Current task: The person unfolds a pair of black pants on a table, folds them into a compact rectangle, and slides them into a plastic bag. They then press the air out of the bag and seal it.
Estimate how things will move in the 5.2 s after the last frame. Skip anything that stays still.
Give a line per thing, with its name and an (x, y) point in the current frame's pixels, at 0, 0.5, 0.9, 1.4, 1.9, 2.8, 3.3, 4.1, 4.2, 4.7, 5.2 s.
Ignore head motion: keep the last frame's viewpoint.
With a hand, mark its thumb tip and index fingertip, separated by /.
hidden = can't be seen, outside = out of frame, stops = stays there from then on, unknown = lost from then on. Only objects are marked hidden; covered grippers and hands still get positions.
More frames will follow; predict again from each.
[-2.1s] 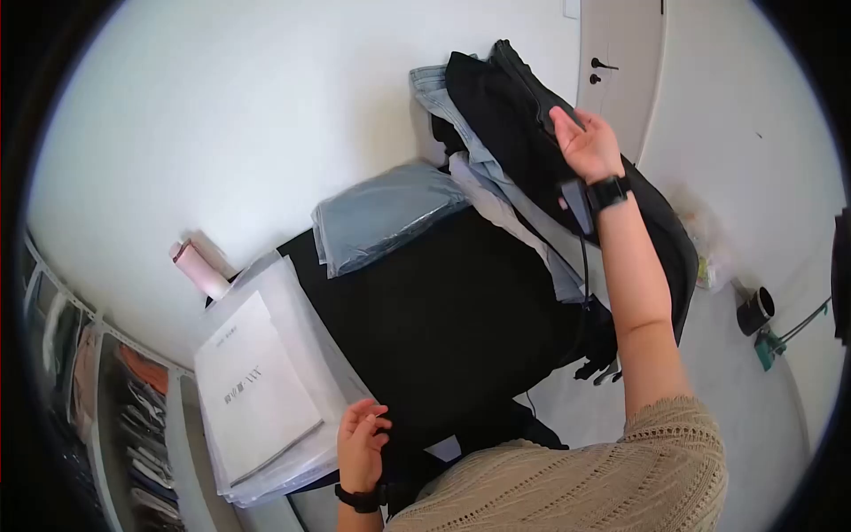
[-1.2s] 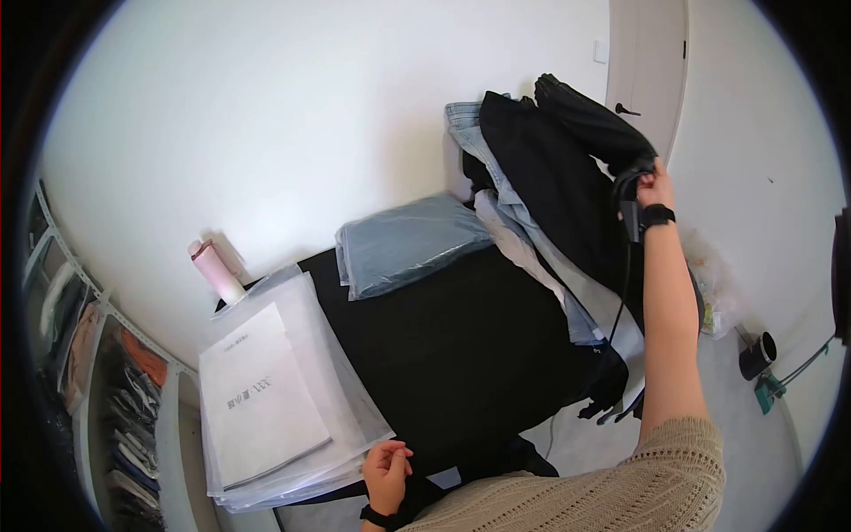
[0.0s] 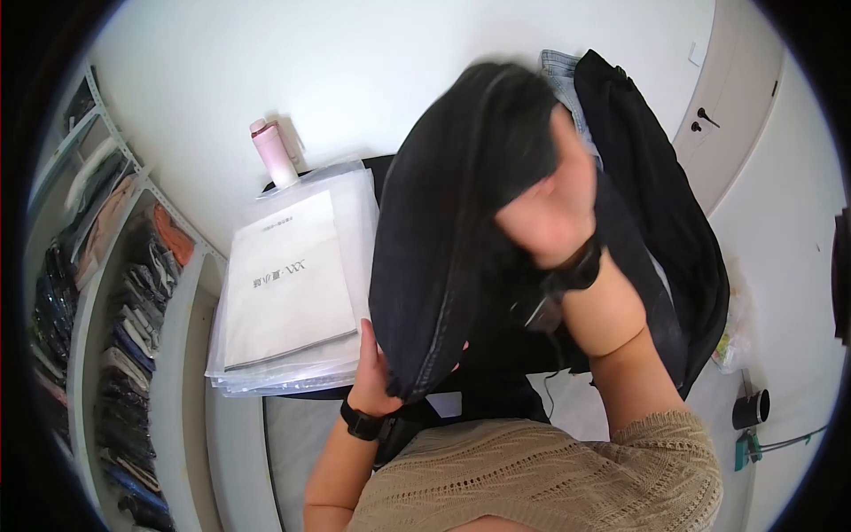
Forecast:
black denim pants: (459, 186) (462, 262) (483, 286) (494, 314) (475, 207) (450, 225) (427, 241) (462, 301) (476, 295) (485, 304) (481, 300)
left hand: (375, 316)/(437, 313) (323, 297)/(333, 281) (310, 278)/(326, 261) (245, 297)/(253, 281) (194, 269)/(190, 246) (258, 255)/(260, 243) (240, 294)/(239, 294) (244, 366)/(235, 350) (254, 364)/(241, 347) (216, 324)/(208, 290) (189, 322)/(185, 300)
right hand: (549, 105)/(502, 89) (570, 325)/(559, 297) (624, 369)/(647, 344) (680, 367)/(687, 353) (750, 152)/(759, 141) (627, 178)/(620, 167) (640, 180)/(638, 172) (705, 291)/(717, 289) (708, 281)/(724, 281) (748, 241)/(759, 224) (752, 255)/(749, 249)

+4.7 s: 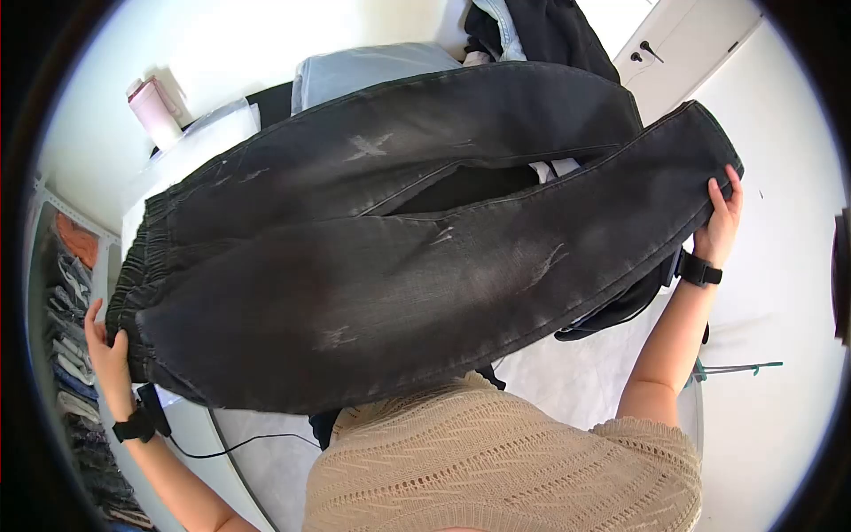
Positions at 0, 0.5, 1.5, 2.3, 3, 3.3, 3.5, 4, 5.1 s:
black denim pants: (392, 246) (389, 239) (358, 206) (374, 253) (376, 235) (386, 219) (382, 214) (352, 210) (337, 268)
left hand: (115, 336)/(98, 299) (95, 342)/(85, 317) (181, 198)/(180, 181) (174, 189)/(176, 173) (217, 295)/(218, 266) (227, 298)/(225, 259) (218, 296)/(216, 258) (145, 206)/(140, 193) (121, 376)/(112, 359)
right hand: (713, 178)/(725, 163) (716, 193)/(711, 186) (645, 59)/(643, 62) (672, 114)/(663, 106) (716, 131)/(719, 131) (666, 142)/(672, 140) (650, 153)/(657, 144) (558, 48)/(560, 32) (679, 197)/(670, 176)

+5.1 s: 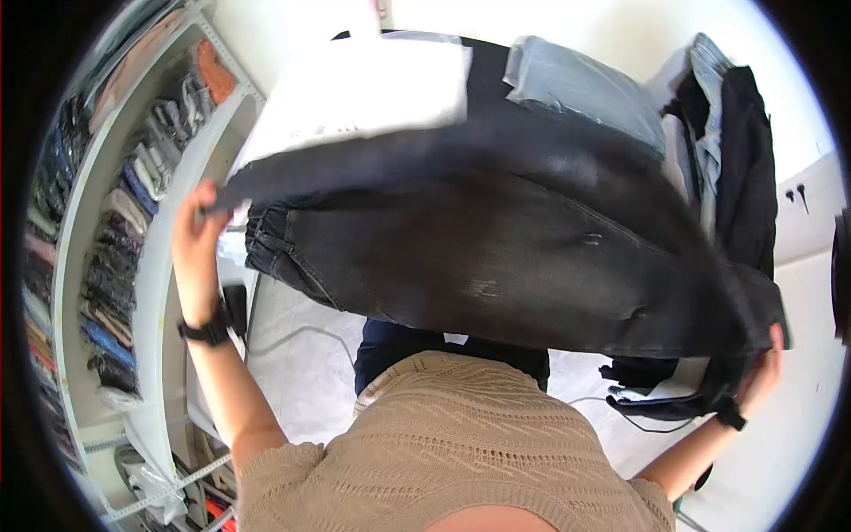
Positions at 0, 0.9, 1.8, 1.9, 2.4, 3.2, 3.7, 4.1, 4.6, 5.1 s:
black denim pants: (499, 239) (633, 301) (541, 274) (535, 264) (519, 257) (570, 289) (588, 279) (596, 279) (565, 280) (552, 273)
left hand: (215, 213)/(214, 193) (263, 269)/(285, 254) (242, 244)/(262, 223) (233, 207)/(257, 185) (214, 177)/(229, 172) (524, 171)/(520, 167) (520, 161)/(514, 156) (550, 180)/(546, 168) (557, 228)/(568, 211) (558, 226)/(567, 211)
right hand: (770, 348)/(773, 326) (773, 330)/(792, 326) (783, 331)/(770, 323) (791, 321)/(776, 315) (743, 350)/(741, 343) (744, 330)/(735, 334) (751, 334)/(742, 335) (741, 346)/(754, 336) (669, 287)/(679, 276) (676, 280)/(681, 284)

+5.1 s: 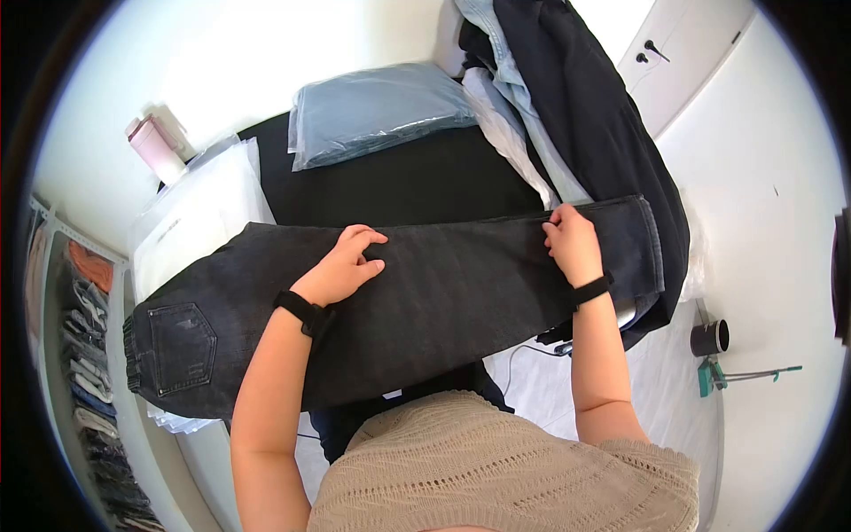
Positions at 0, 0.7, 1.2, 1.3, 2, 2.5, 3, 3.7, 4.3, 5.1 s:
black denim pants: (406, 306) (415, 302) (396, 302) (395, 304) (420, 297) (396, 266) (392, 275) (409, 266) (404, 267) (362, 297)
left hand: (380, 265)/(385, 243) (378, 266)/(383, 240) (316, 235)/(305, 229) (317, 231)/(305, 226) unknown
right hand: (544, 226)/(553, 226) (641, 220)/(653, 204) (626, 215)/(645, 217) (627, 214)/(646, 216) (676, 222)/(672, 221) (645, 231)/(643, 229) (658, 243)/(654, 238) (591, 210)/(587, 192) (598, 193)/(602, 188) (645, 244)/(633, 235)

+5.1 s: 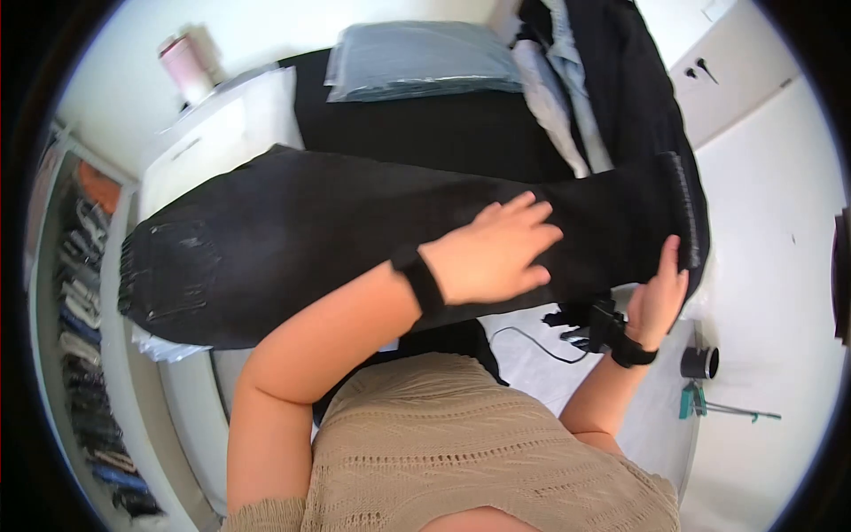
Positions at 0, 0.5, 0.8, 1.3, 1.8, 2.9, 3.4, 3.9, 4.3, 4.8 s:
black denim pants: (386, 233) (303, 255) (286, 259) (264, 267) (284, 260) (333, 243) (345, 250) (369, 265) (382, 264) (330, 251)
left hand: (539, 278)/(552, 233) (296, 369)/(301, 338) (194, 351)/(180, 329) (152, 339)/(148, 330) (147, 335)/(148, 328) (330, 312)/(322, 282) (315, 275)/(316, 258) (342, 216)/(345, 153) (339, 143)/(362, 68) (291, 243)/(297, 201)
right hand: (676, 236)/(664, 226) (355, 299)/(347, 246) (352, 290)/(347, 235) (339, 282)/(330, 227) (328, 293)/(318, 247) (484, 183)/(483, 181) (518, 265)/(516, 241) (414, 330)/(408, 298) (468, 281)/(470, 268) (452, 296)/(456, 284)

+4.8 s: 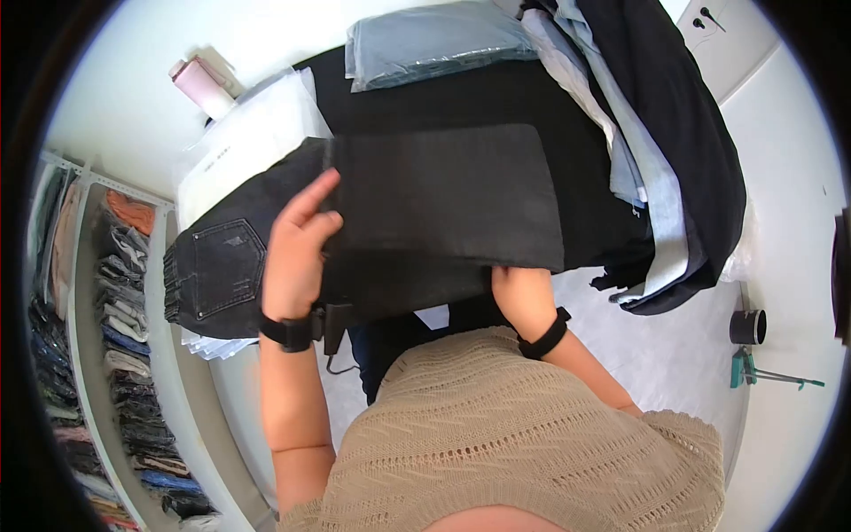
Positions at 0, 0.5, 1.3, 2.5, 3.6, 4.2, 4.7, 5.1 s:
black denim pants: (372, 226) (378, 228) (361, 228) (308, 246) (416, 184) (423, 218) (409, 219) (386, 220)
left hand: (333, 222)/(335, 183) (367, 247)/(365, 213) (373, 253)/(368, 214) (189, 324)/(189, 316) (421, 314)/(431, 269) (358, 326)/(359, 271) (369, 337)/(377, 306) (391, 297)/(376, 262)
right hand: (498, 260)/(500, 248) (588, 236)/(571, 203) (526, 171)/(518, 126) (389, 262)/(380, 242) (387, 291)/(377, 262) (558, 229)/(553, 219) (511, 186)/(493, 190) (402, 94)/(379, 112)

